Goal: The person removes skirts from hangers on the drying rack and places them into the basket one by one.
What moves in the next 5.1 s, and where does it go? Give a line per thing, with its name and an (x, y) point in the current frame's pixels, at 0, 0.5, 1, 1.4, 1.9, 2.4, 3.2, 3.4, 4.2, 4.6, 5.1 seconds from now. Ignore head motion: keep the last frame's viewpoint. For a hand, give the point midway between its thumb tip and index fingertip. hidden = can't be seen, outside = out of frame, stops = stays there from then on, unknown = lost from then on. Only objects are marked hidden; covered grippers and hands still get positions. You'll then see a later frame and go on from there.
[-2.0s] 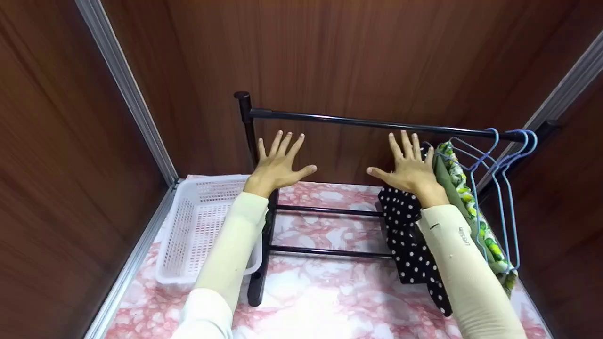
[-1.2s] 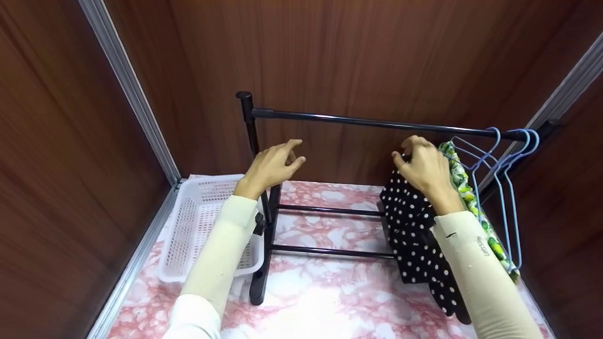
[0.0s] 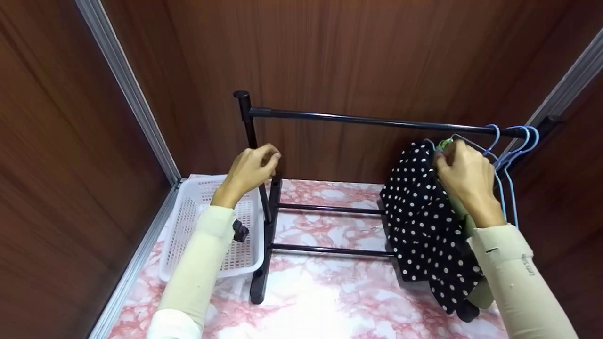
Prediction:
black polka-dot skirt: (428, 226) (428, 226) (428, 226) (424, 228) (416, 226) (422, 226) (417, 231) (416, 229) (408, 220) (400, 220) (393, 221)
blue wire hanger: (488, 151) (488, 151) (477, 176) (472, 182) (462, 183) (470, 182) (461, 183) (458, 184) (450, 179) (444, 179) (437, 179)
left hand: (284, 154) (267, 154) (255, 151) (261, 150) (265, 153) (268, 154) (267, 155) (268, 155) (264, 160) (265, 167) (288, 179)
right hand: (447, 153) (464, 158) (482, 168) (471, 169) (463, 167) (460, 166) (454, 167) (454, 165) (447, 157) (437, 153) (427, 148)

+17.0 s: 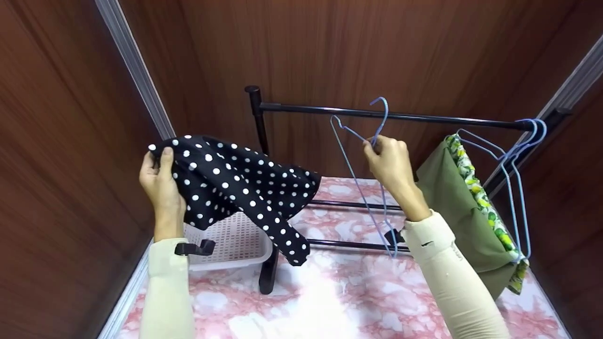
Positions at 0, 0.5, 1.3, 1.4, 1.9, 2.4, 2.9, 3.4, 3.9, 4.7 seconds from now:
black polka-dot skirt: hidden (221, 185) (202, 183) (199, 182) (202, 186) (215, 198) (225, 203) (233, 207) (244, 213) (233, 207)
blue wire hanger: hidden (364, 165) (357, 162) (356, 162) (350, 160) (347, 161) (343, 166) stops

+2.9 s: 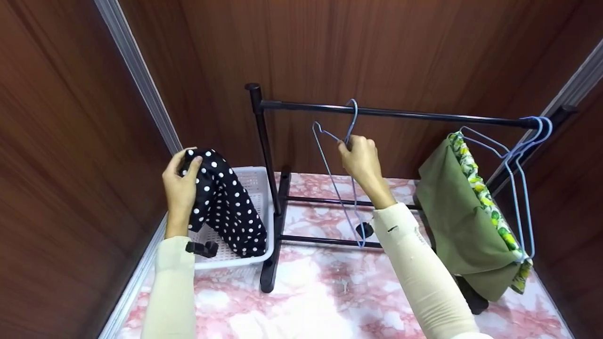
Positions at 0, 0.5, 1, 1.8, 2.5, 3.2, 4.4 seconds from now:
black polka-dot skirt: (224, 202) (233, 206) (244, 212) (233, 206) stops
left hand: (201, 151) (216, 162) (239, 180) (260, 209) (260, 214) (255, 197) (275, 148)
right hand: (346, 145) (341, 146) (338, 144) (341, 146) (343, 149) (357, 139) (407, 134)

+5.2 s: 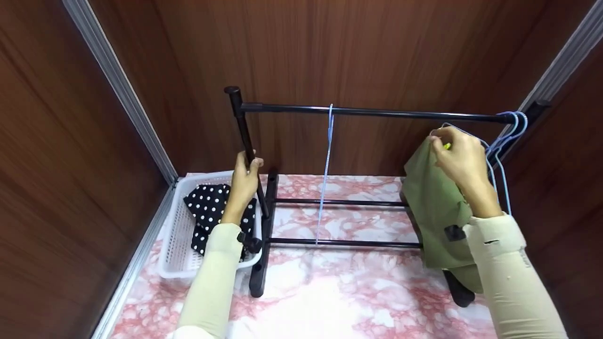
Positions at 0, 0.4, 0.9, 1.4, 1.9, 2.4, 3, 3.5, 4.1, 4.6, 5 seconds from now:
olive green skirt: (442, 213) (442, 213) (442, 213) (442, 213) (435, 211) (431, 212) (429, 214) (429, 214) (427, 211) (416, 207) (409, 206)
blue wire hanger: (490, 165) (490, 165) (490, 165) (481, 164) (470, 170) (464, 168) (461, 167) (459, 166) (455, 161) (444, 157) (435, 158)
right hand: (437, 132) (465, 139) (493, 147) (492, 152) (483, 153) (474, 154) (471, 156) (472, 155) (468, 148) (459, 144) (452, 142)

